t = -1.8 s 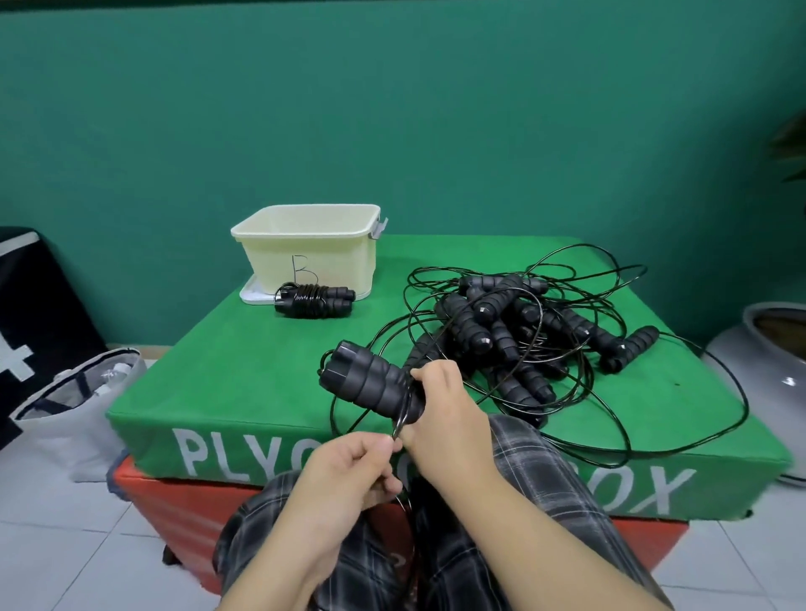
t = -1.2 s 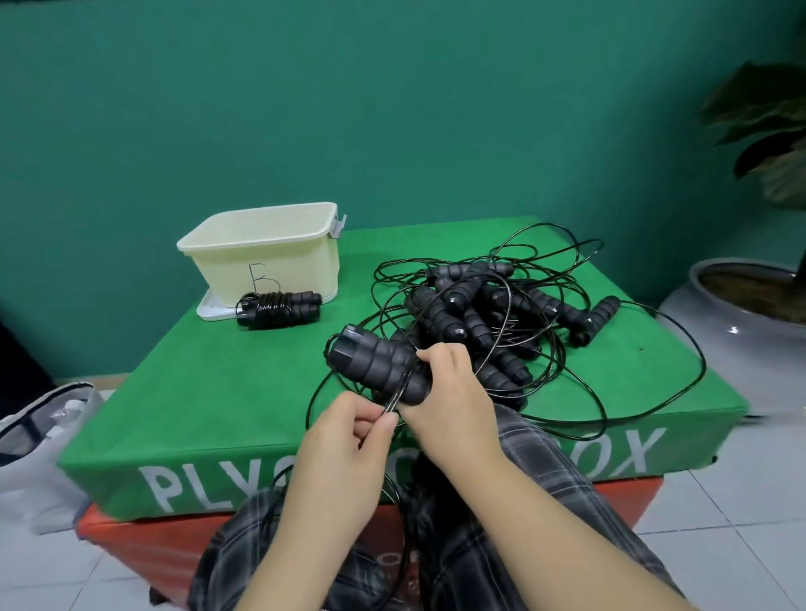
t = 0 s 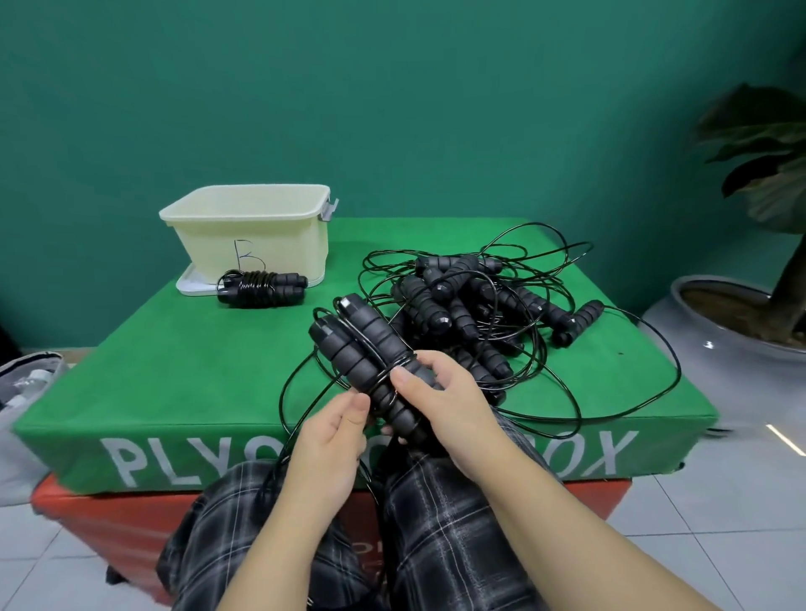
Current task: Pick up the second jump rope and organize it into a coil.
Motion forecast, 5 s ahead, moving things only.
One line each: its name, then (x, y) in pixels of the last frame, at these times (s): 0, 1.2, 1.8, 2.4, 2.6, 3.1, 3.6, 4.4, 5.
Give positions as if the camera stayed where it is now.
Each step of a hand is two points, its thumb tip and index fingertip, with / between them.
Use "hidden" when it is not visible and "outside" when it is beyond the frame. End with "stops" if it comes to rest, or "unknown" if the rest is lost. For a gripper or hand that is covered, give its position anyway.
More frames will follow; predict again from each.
black jump rope with foam handles: (377, 369) (358, 369) (354, 377) (361, 379) (366, 377) (388, 360) (364, 378) (361, 392) (368, 390)
left hand: (363, 391)/(368, 427) (344, 385)/(345, 397) (355, 394)/(323, 445) (367, 396)/(332, 449) (367, 397)/(354, 446) (362, 404)/(383, 387) (352, 383)/(345, 430) (359, 407)/(342, 457) (371, 401)/(343, 451)
right hand: (382, 371)/(392, 364) (388, 381)/(379, 389) (367, 409)/(380, 346) (372, 421)/(386, 334) (376, 425)/(382, 345) (384, 389)/(416, 330) (393, 390)/(381, 365) (369, 449)/(372, 358) (369, 421)/(390, 352)

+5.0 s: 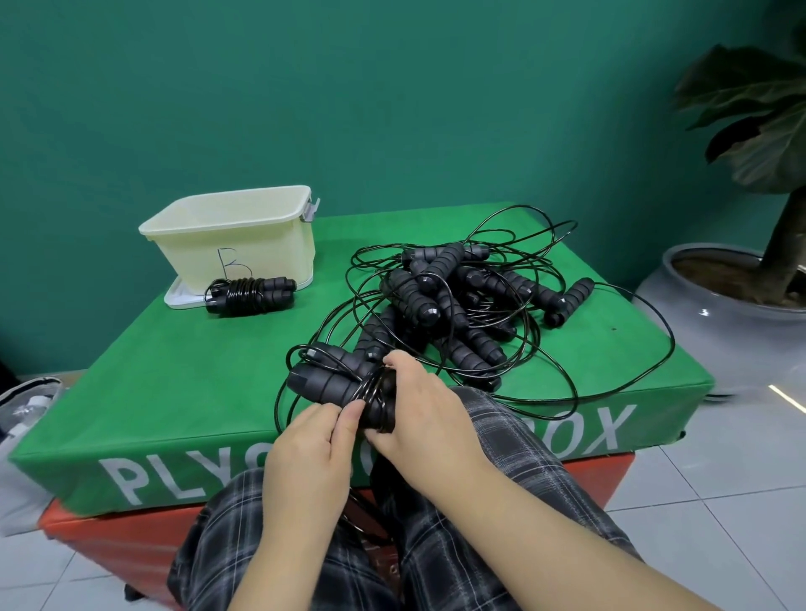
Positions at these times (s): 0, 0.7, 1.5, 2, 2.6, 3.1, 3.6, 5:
black jump rope with foam handles: (359, 388) (370, 373) (356, 382) (358, 378) (359, 377) (334, 385) (340, 391) (396, 337)
left hand: (361, 399)/(338, 451) (370, 392)/(355, 450) (351, 393)/(358, 389) (342, 384)/(338, 435) (338, 392)/(332, 404) (332, 395)/(320, 460) (315, 385)/(315, 445) (234, 298)/(261, 332)
right hand: (363, 420)/(378, 348) (366, 408)/(381, 354) (352, 411)/(361, 368) (359, 394)/(360, 363) (364, 395)/(358, 360) (363, 394)/(342, 363) (345, 461)/(350, 343) (380, 380)/(399, 315)

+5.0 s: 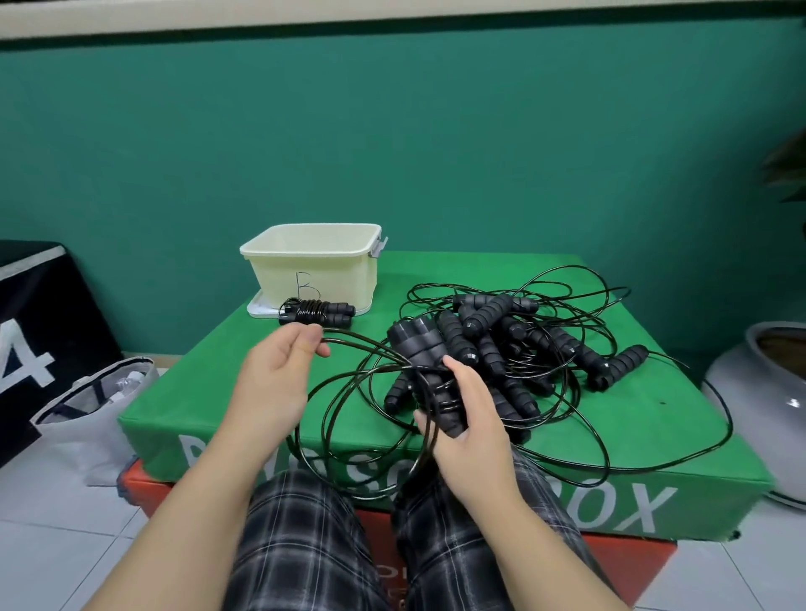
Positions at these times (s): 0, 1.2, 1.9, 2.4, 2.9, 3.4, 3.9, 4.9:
black jump rope with foam handles: (432, 377) (439, 375) (459, 372) (453, 371) (430, 382) (427, 385) (418, 389) (401, 396)
left hand: (307, 324)/(323, 355) (338, 377)/(326, 330) (255, 310)/(235, 358) (322, 368)/(311, 351) (438, 412)/(425, 417) (399, 405)/(384, 436) (380, 412)/(385, 421) (406, 418)/(391, 423)
right hand: (414, 412)/(437, 358) (423, 414)/(444, 358) (446, 398)/(472, 355) (435, 405)/(461, 355) (423, 421)/(439, 361) (412, 421)/(435, 361) (404, 432)/(430, 362) (388, 438)/(416, 363)

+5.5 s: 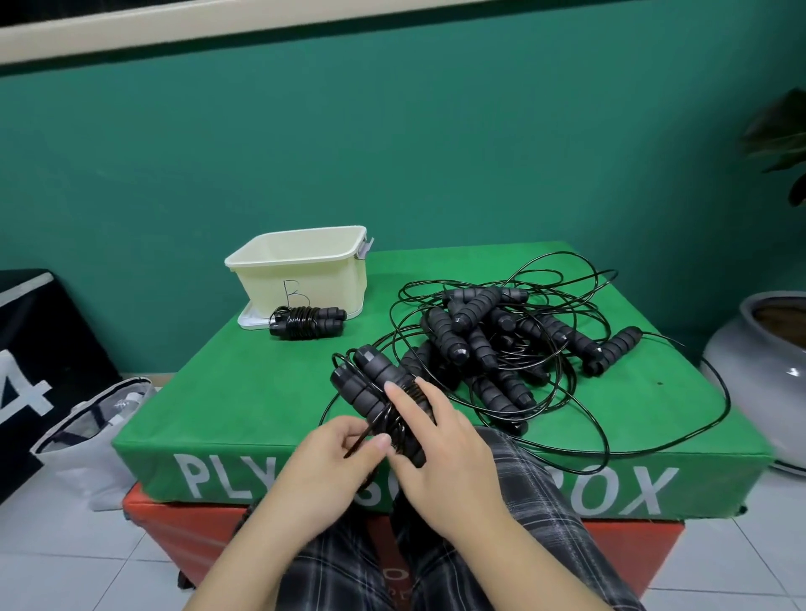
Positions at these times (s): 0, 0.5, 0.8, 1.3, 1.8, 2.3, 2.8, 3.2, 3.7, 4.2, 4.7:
black jump rope with foam handles: (389, 404) (402, 395) (410, 390) (405, 394) (401, 395) (409, 392) (383, 413) (370, 409) (386, 411) (404, 406) (387, 415)
left hand: (386, 433)/(381, 431) (330, 420)/(333, 417) (271, 406)/(272, 392) (386, 411)/(378, 422) (378, 406)/(374, 385) (371, 424)/(375, 448) (363, 435)/(390, 407) (362, 421)/(340, 471) (390, 432)/(370, 460) (372, 432)/(395, 422) (361, 419)/(372, 436)
right hand: (384, 452)/(386, 383) (390, 431)/(401, 371) (395, 424)/(410, 365) (397, 430)/(409, 372) (392, 435)/(405, 372) (393, 426)/(410, 367) (387, 445)/(386, 393) (406, 413)/(388, 392) (381, 458)/(413, 376) (387, 438)/(401, 387) (392, 442)/(392, 400)

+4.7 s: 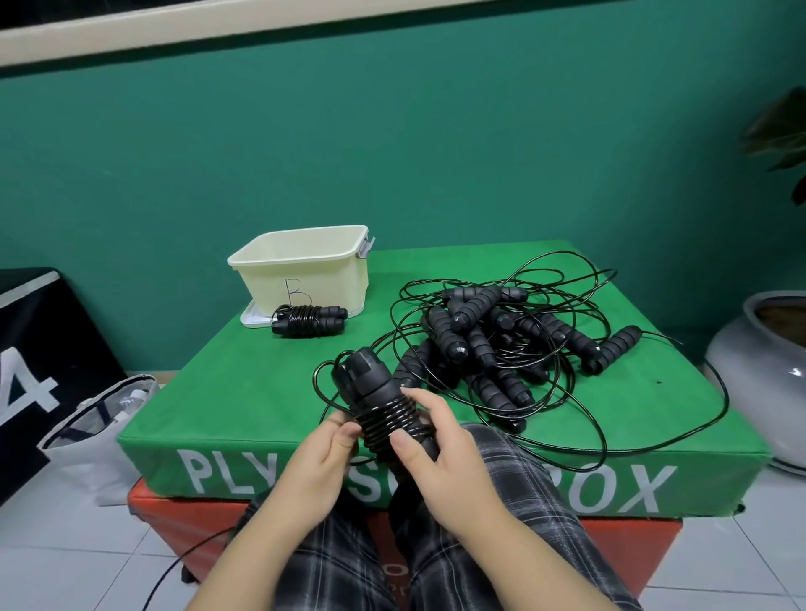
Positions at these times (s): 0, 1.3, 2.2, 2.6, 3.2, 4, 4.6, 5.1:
black jump rope with foam handles: (385, 412) (402, 402) (381, 417) (386, 417) (404, 405) (385, 412) (405, 410) (383, 424)
left hand: (360, 415)/(371, 432) (367, 428)/(379, 438) (363, 418)/(370, 424) (369, 415)/(371, 436) (371, 425)/(392, 404) (368, 422)/(376, 446) (371, 421)/(386, 418) (356, 400)/(370, 413)
right hand: (389, 438)/(390, 398) (379, 430)/(405, 368) (369, 456)/(381, 393) (403, 416)/(390, 377) (385, 428)/(411, 365) (411, 411)/(393, 372) (383, 433)/(415, 363) (393, 436)/(396, 392)

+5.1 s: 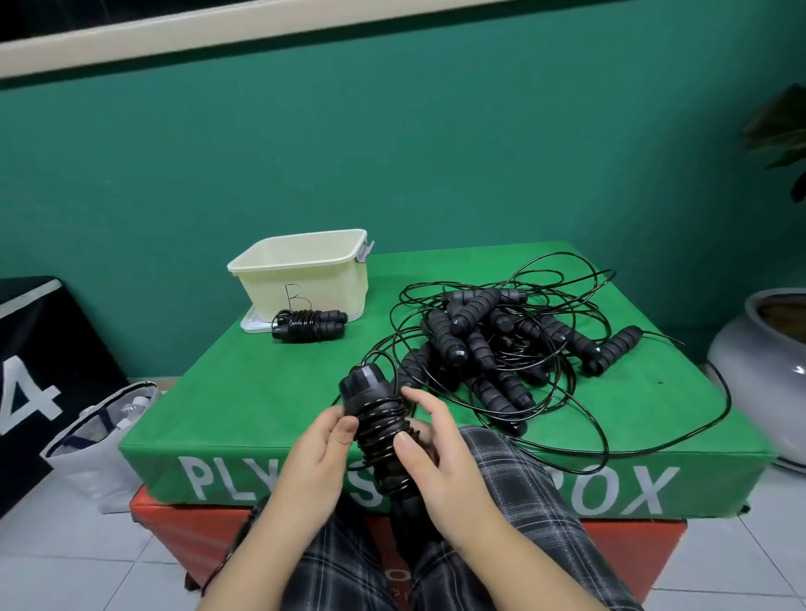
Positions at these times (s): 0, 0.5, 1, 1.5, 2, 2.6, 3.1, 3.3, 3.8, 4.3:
black jump rope with foam handles: (383, 428) (393, 421) (395, 420) (388, 428) (396, 421) (395, 433) (392, 416) (398, 419) (394, 425) (381, 428)
left hand: (355, 405)/(370, 418) (355, 419)/(366, 418) (371, 411)/(383, 425) (374, 420)/(380, 439) (377, 432)/(398, 430) (367, 418)/(372, 423) (374, 435)/(384, 436) (383, 439)/(393, 435) (353, 420)/(358, 435) (357, 426)/(357, 455)
right hand: (393, 441)/(396, 396) (396, 426)/(402, 386) (402, 421)/(405, 383) (356, 467)/(392, 380) (372, 447)/(402, 402) (380, 457)/(401, 409) (401, 424)/(399, 373) (365, 459)/(401, 376) (381, 449)/(399, 393) (395, 430)/(389, 387)

